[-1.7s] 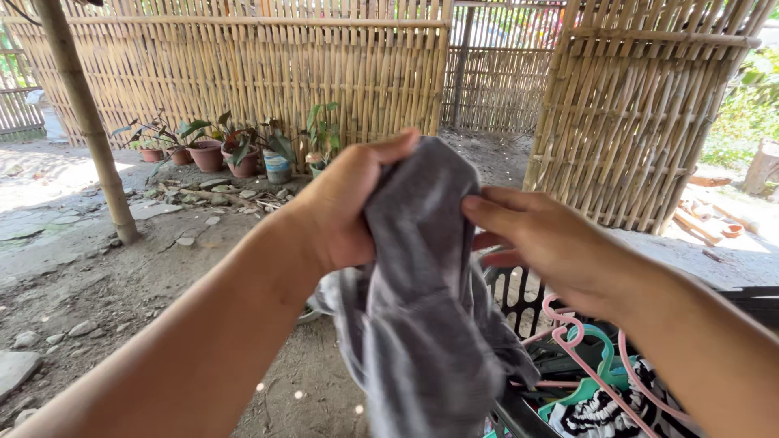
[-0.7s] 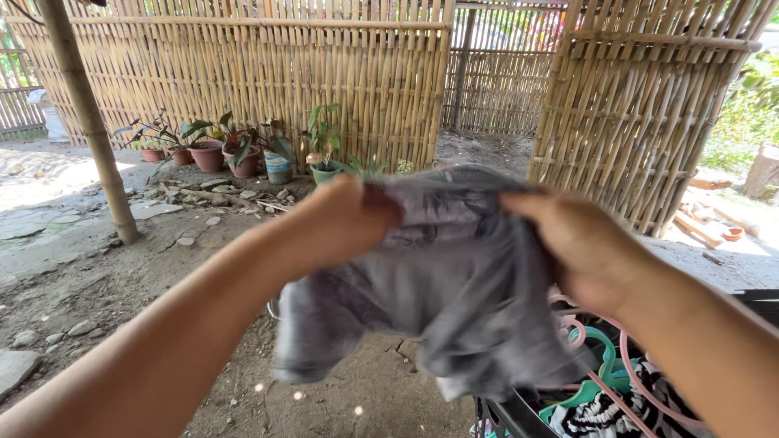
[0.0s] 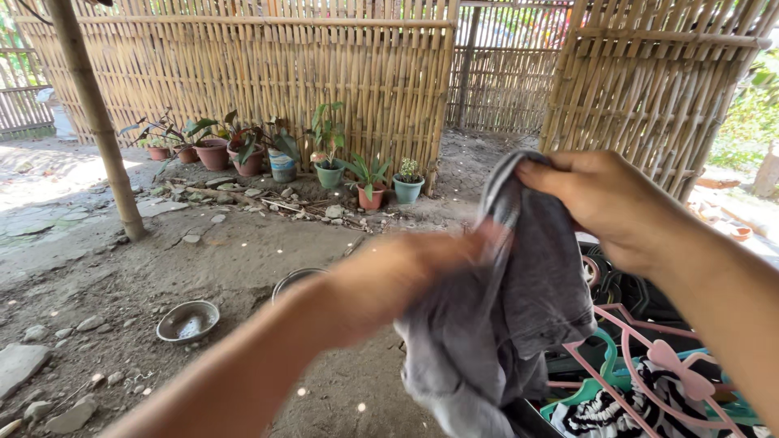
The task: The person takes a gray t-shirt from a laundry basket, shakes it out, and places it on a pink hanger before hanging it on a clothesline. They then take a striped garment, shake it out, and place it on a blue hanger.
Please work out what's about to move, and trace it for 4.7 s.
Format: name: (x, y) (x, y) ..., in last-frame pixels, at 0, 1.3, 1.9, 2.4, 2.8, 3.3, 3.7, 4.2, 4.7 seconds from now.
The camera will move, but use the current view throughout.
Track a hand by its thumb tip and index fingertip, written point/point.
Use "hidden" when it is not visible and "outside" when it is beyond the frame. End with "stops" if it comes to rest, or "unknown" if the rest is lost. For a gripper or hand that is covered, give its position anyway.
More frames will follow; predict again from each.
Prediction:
gray t-shirt: (499, 298) (475, 273) (434, 275) (540, 314) (499, 313) (497, 311) (491, 309) (470, 321) (449, 321)
left hand: (487, 241)/(499, 253) (346, 143)/(362, 192) (382, 93)/(439, 124) (309, 128)/(310, 181) (263, 88)/(237, 162) (242, 47)/(232, 131) (396, 293)/(402, 298) (347, 261)/(347, 296) (362, 201)/(338, 249)
right hand: (520, 169)/(504, 181) (597, 161)/(583, 182) (493, 275)/(479, 280) (576, 179)/(564, 182) (506, 185)/(502, 193) (501, 185)/(498, 196) (494, 177)/(491, 186) (513, 226)/(521, 235) (516, 217)/(515, 224)

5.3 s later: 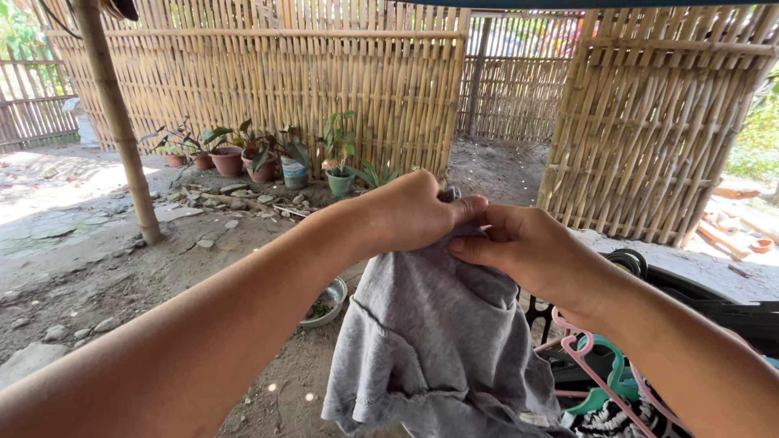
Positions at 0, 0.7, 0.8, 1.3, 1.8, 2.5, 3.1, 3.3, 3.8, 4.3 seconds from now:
gray t-shirt: (438, 341) (467, 323) (449, 292) (491, 283) (463, 299) (473, 325) (439, 272) (436, 263) (420, 314) (427, 341)
pink hanger with a bow: (615, 371) (615, 371) (615, 371) (615, 371) (615, 371) (633, 383) (595, 214) (575, 204) (506, 278) (475, 274)
left hand: (485, 202)/(433, 241) (456, 221)/(463, 244) (419, 163)/(451, 190) (523, 331)/(487, 311) (483, 142)/(496, 185) (510, 200)/(521, 212) (486, 130)/(457, 163) (510, 110)/(474, 122) (458, 188)/(430, 206) (437, 117)/(412, 162)
right hand: (450, 244)/(449, 236) (485, 202)/(470, 191) (479, 210)/(460, 211) (523, 147)/(516, 162) (527, 236)/(512, 252) (644, 393)/(648, 403) (600, 223)/(593, 206) (518, 213)/(535, 141) (442, 228)/(438, 228) (437, 249)/(421, 251)

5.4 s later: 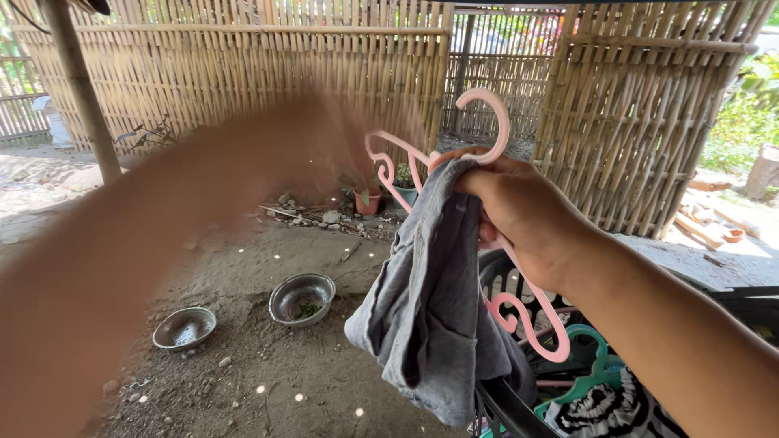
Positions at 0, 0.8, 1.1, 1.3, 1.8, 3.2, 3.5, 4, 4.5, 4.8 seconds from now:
gray t-shirt: (432, 304) (380, 260) (335, 295) (333, 307) (331, 343) (313, 370) (329, 369) (325, 367) (333, 366) (333, 367)
pink hanger with a bow: (481, 225) (492, 218) (497, 223) (469, 242) (477, 252) (404, 250) (375, 260) (370, 245) (382, 237) (367, 248)
left hand: (410, 207)/(393, 204) (341, 66)/(326, 107) (302, 117)/(264, 129) (306, 162)/(287, 158) (343, 230)/(345, 217) (355, 279)/(366, 263) (351, 284)/(363, 258) (379, 264)/(394, 259) (352, 278)/(369, 269) (359, 285)/(372, 277)
right hand: (451, 178)/(430, 178) (478, 201)/(471, 164) (509, 200)/(481, 199) (484, 227)/(462, 221) (465, 236)/(456, 236) (395, 218)/(401, 240) (386, 226)/(374, 235) (386, 237)/(370, 238) (382, 239)/(371, 240) (377, 252)/(359, 250)

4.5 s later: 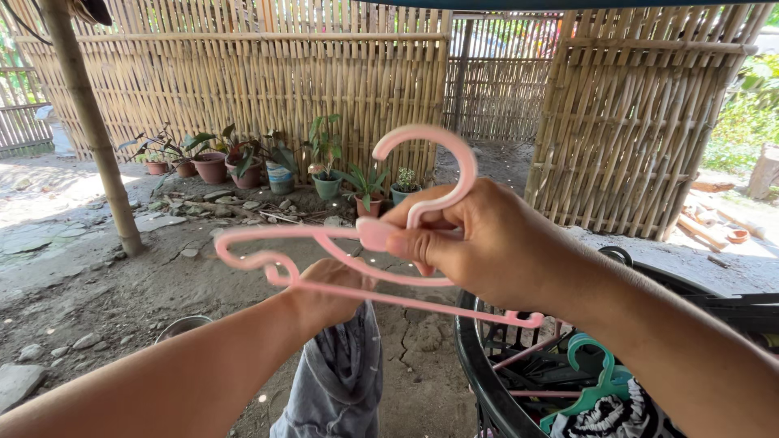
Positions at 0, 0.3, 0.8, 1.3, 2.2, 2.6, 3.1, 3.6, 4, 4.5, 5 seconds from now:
gray t-shirt: (335, 377) (335, 377) (331, 371) (347, 355) (345, 392) (379, 335) (400, 336) (387, 257) (382, 299) (475, 350) (465, 324)
pink hanger with a bow: (383, 249) (367, 261) (432, 237) (439, 294) (457, 279) (427, 260) (461, 250) (451, 218) (432, 204) (451, 226) (468, 209)
left hand: (354, 287)/(371, 277) (361, 294)/(373, 285) (346, 278)/(350, 271) (379, 228)/(370, 221) (423, 252)/(409, 228) (393, 223)/(381, 205) (370, 257)/(399, 202) (439, 374)/(423, 372) (518, 337)/(491, 346) (363, 248)/(342, 213) (296, 187)/(299, 177)
right hand: (383, 250)/(372, 250) (378, 263)/(360, 261) (428, 224)/(436, 238) (422, 269)/(439, 304) (292, 306)/(277, 286) (443, 239)/(472, 228) (457, 230)/(451, 242) (445, 192)/(437, 207) (418, 200)/(420, 225) (443, 218)/(471, 253) (473, 213)/(503, 238)

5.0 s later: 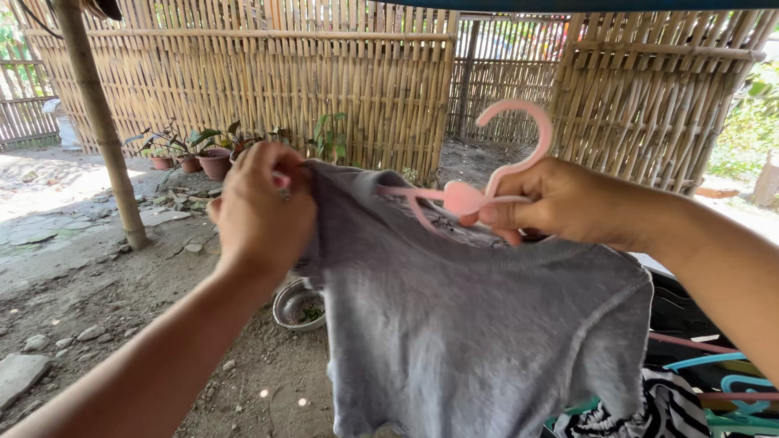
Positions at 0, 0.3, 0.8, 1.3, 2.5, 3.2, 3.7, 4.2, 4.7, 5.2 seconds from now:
gray t-shirt: (469, 322) (485, 337) (409, 317) (402, 311) (389, 322) (352, 278) (343, 255) (371, 217) (360, 199) (342, 149)
pink hanger with a bow: (475, 209) (473, 206) (413, 180) (408, 186) (406, 203) (359, 170) (351, 170) (367, 136) (363, 111) (339, 69)
left hand: (306, 184)/(309, 174) (358, 193)/(360, 173) (336, 175)/(334, 179) (330, 176)/(329, 173) (286, 196)/(301, 232) (298, 194)/(285, 147) (304, 168)/(299, 167) (316, 151)/(312, 149) (315, 119)/(316, 121) (307, 82)/(302, 65)
right hand: (480, 213)/(509, 238) (485, 207)/(509, 235) (516, 195)/(499, 182) (530, 220)/(517, 207) (467, 210)/(464, 205) (436, 195)/(432, 190) (442, 198)/(437, 188) (463, 168)/(457, 160) (467, 153)/(458, 155) (427, 105)/(419, 113)

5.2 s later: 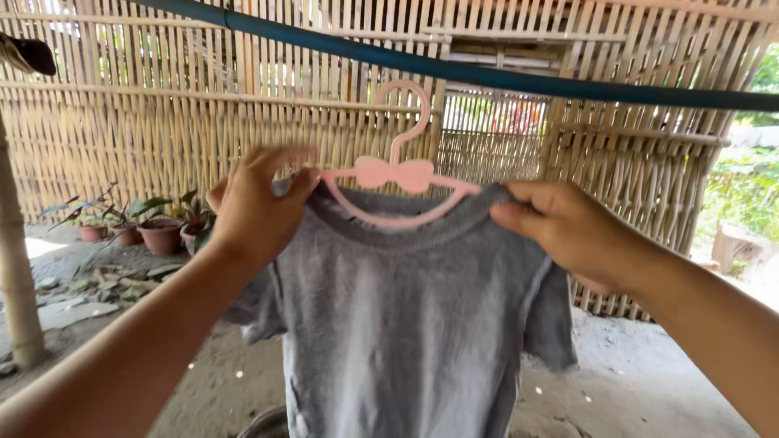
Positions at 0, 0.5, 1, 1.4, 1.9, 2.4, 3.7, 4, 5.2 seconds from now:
gray t-shirt: (402, 322) (307, 170) (294, 162) (294, 191) (292, 178) stops
pink hanger with a bow: (394, 185) (281, 47) (287, 52) (276, 77) (291, 82) (291, 82) hidden hidden hidden
left hand: (311, 176)/(303, 150) (301, 145)/(294, 119) (300, 142)/(299, 125) (306, 155)/(308, 137) (388, 232)/(395, 218) (446, 230)/(411, 229) outside outside outside/(776, 258)
right hand: (492, 211)/(473, 217) (348, 62)/(347, 76) (339, 63)/(343, 74) (318, 82)/(329, 97) (389, 147)/(381, 181) (401, 193)/(399, 214) (695, 383)/(675, 380) outside outside

